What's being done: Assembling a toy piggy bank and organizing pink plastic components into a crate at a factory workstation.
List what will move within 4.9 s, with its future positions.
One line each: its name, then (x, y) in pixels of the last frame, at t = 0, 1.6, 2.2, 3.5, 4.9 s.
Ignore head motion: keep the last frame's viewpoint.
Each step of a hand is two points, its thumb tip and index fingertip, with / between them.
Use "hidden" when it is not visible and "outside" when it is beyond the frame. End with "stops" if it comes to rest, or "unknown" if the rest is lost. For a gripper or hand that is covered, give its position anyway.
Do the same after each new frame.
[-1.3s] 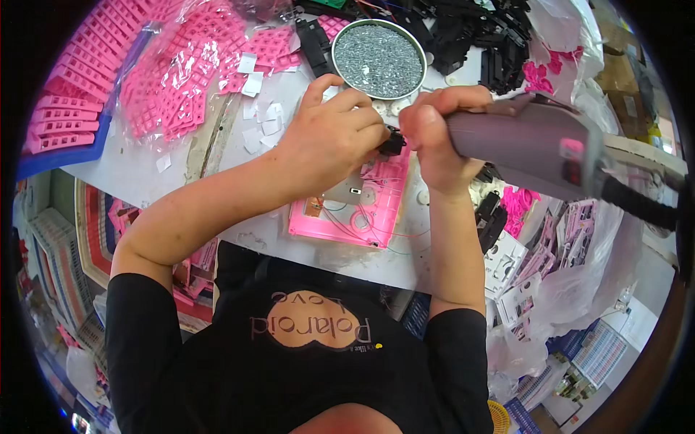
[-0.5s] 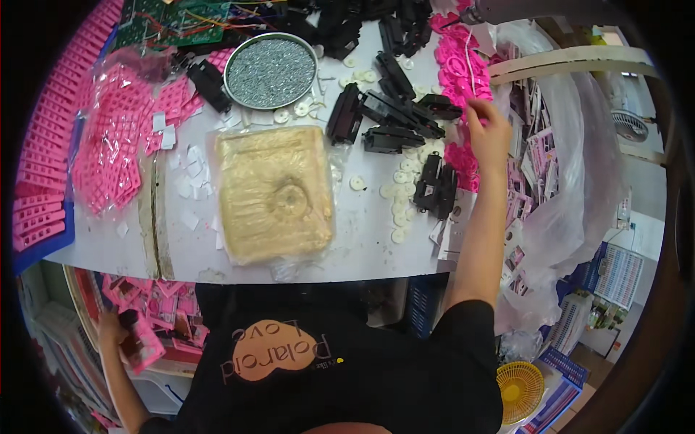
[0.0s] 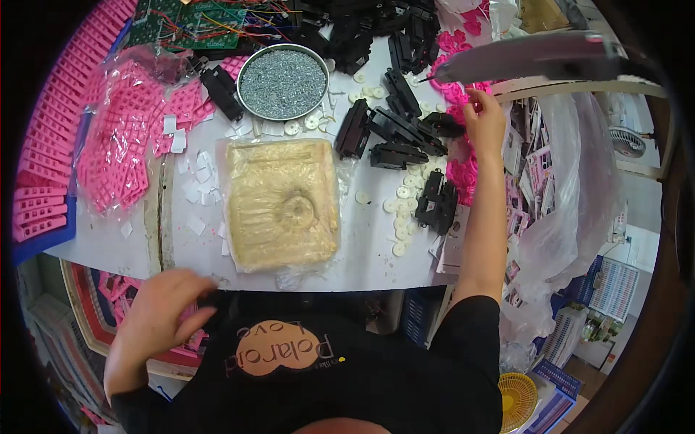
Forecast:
pink piggy bank front panel: hidden hidden hidden (236, 182) (319, 193)
printed cartoon cat face card: hidden hidden hidden (515, 152) (326, 213)
left hand: (209, 317)/(210, 289) (288, 270)/(293, 231) unknown
right hand: (465, 103)/(467, 91) (310, 197)/(312, 190) (360, 214)/(358, 202) (519, 153)/(521, 143) (396, 220)/(405, 170)

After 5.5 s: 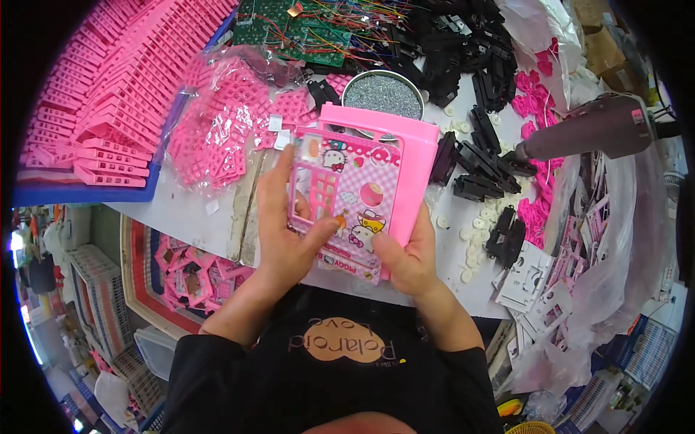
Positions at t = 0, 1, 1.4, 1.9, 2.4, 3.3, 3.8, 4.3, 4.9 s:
pink piggy bank front panel: (369, 190) (352, 192) (344, 198) (336, 202) (330, 198) (344, 207) (334, 202) (336, 200) (390, 156)
printed cartoon cat face card: (345, 201) (335, 208) (328, 207) (328, 213) (330, 208) (340, 220) (327, 211) (329, 212) (382, 169)
left hand: (319, 209)/(285, 151) (338, 226)/(284, 169) (321, 225)/(271, 163) (297, 198)/(275, 162) (276, 169)/(289, 155) (281, 176)/(293, 160) (255, 143)/(290, 147) (250, 129)/(290, 144) (320, 177)/(318, 176)
right hand: (372, 239)/(385, 179) (358, 252)/(364, 183) (357, 250)/(358, 194) (361, 256)/(351, 190) (366, 230)/(362, 205) (377, 181)/(368, 182) (367, 276)/(363, 205) (358, 278)/(361, 219) (403, 230)/(405, 193)

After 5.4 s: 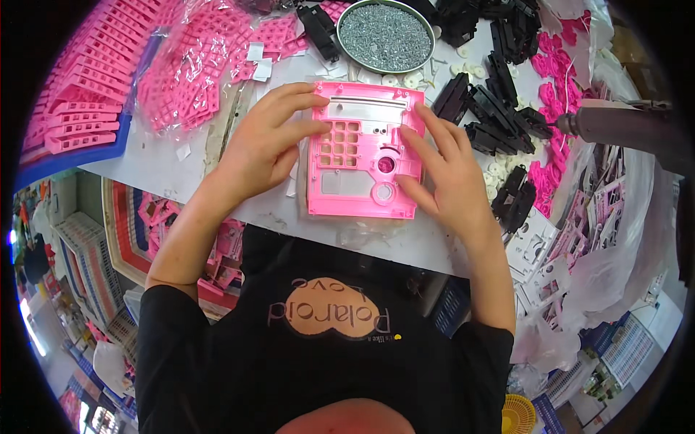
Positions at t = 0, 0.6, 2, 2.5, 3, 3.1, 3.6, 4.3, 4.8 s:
grey electric screwdriver: (627, 127) (627, 127) (627, 127) (627, 127) (574, 21) (577, 50) (558, 142) (531, 254) (546, 236)
left hand: (289, 143)/(325, 130) (344, 195)/(362, 177) (351, 196)/(357, 183) (382, 33)/(374, 32) (392, 38)/(376, 38) (387, 45)/(371, 46) (387, 17)/(376, 16) (375, 210)/(385, 202) (365, 217)/(386, 178)
right hand: (409, 180)/(408, 135) (409, 181)/(404, 143) (389, 167)/(399, 164) (391, 168)/(401, 166) (589, 24)/(580, 5) (578, 34)/(569, 7) (510, 131)/(524, 54) (481, 285)/(516, 223) (506, 258)/(531, 198)

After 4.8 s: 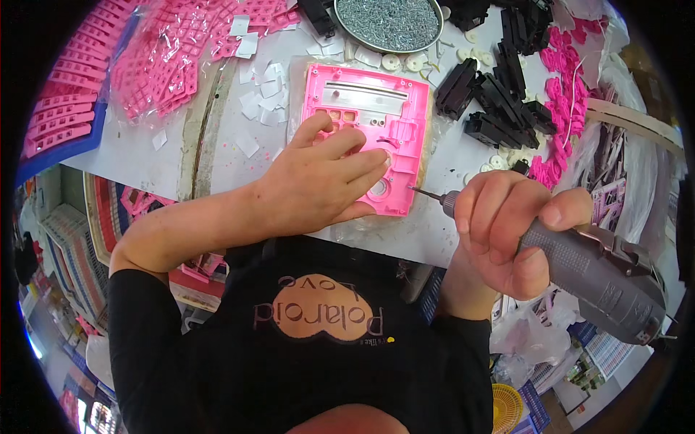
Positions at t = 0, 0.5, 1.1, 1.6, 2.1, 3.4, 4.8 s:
grey electric screwdriver: (565, 260) (530, 216) (512, 175) (614, 183) (608, 183) hidden hidden
pink keypad button grid: hidden hidden hidden hidden (233, 57) (332, 135) (330, 136)
left hand: (358, 210)/(383, 169) (357, 195)/(376, 169) (358, 183)/(367, 175) (231, 83)/(230, 61) (223, 70)/(224, 51) (255, 168)/(267, 161) unknown
right hand: (524, 284)/(556, 220) (458, 202)/(486, 159) (433, 176)/(441, 114) (588, 156)/(600, 100) (581, 154)/(601, 106) (349, 124)/(354, 106) unknown

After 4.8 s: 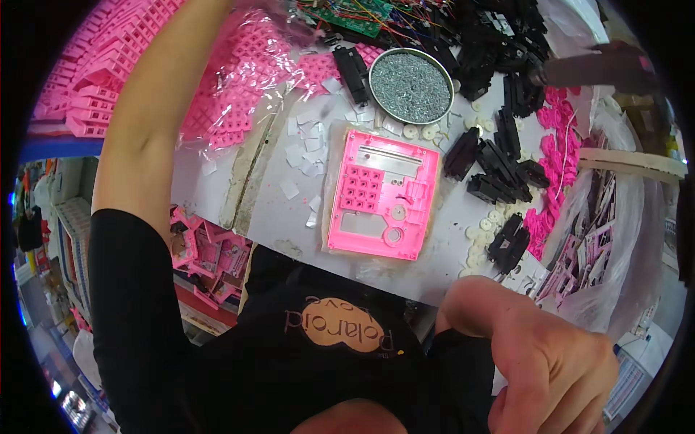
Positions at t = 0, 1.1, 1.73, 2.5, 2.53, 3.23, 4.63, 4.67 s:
brown circuit board with wires: hidden (328, 150) (292, 156) (274, 159) (275, 159) (305, 207) (364, 191) (365, 191)
left hand: outside (320, 167)/(313, 155) (281, 165)/(303, 151) (268, 170)/(302, 157) (265, 167)/(301, 153) (302, 221)/(318, 204) (344, 248)/(355, 209) (344, 250)/(356, 209)
right hand: outside/(528, 418) (375, 141)/(348, 123) (407, 190)/(399, 177) (343, 155)/(331, 152) (337, 157)/(326, 156) (430, 278)/(416, 275) (387, 179)/(389, 139) (390, 177)/(394, 137)

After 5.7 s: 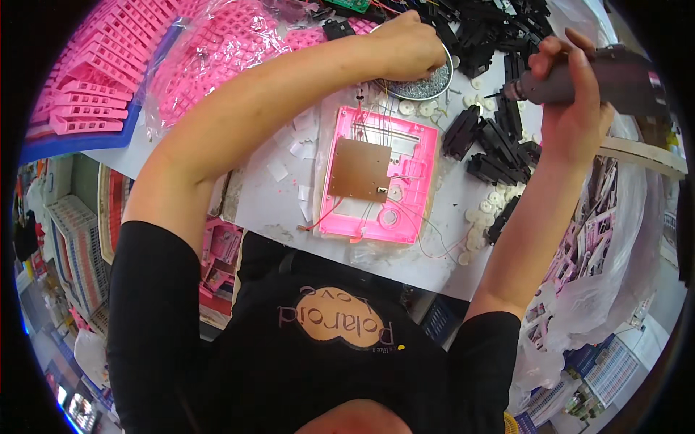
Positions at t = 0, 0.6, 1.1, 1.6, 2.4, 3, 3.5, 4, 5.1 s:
grey electric screwdriver: (592, 85) (588, 187) (532, 284) (538, 275) (518, 287) (478, 191) (453, 155) (449, 167) (442, 228)
left hand: (426, 68)/(424, 62) (424, 110)/(425, 100) (360, 217)/(362, 210) (356, 206)/(357, 202) (356, 218)/(356, 211) (351, 188)/(348, 180) (355, 189)/(353, 184) (357, 194)/(359, 187) (361, 204)/(355, 199)
right hand: (577, 54)/(562, 30) (551, 160)/(554, 116) (515, 335)/(546, 274) (520, 313)/(544, 256) (491, 329)/(518, 270) (451, 178)/(462, 135) (400, 158)/(415, 134) (426, 169)/(440, 137) (448, 266)/(443, 209)

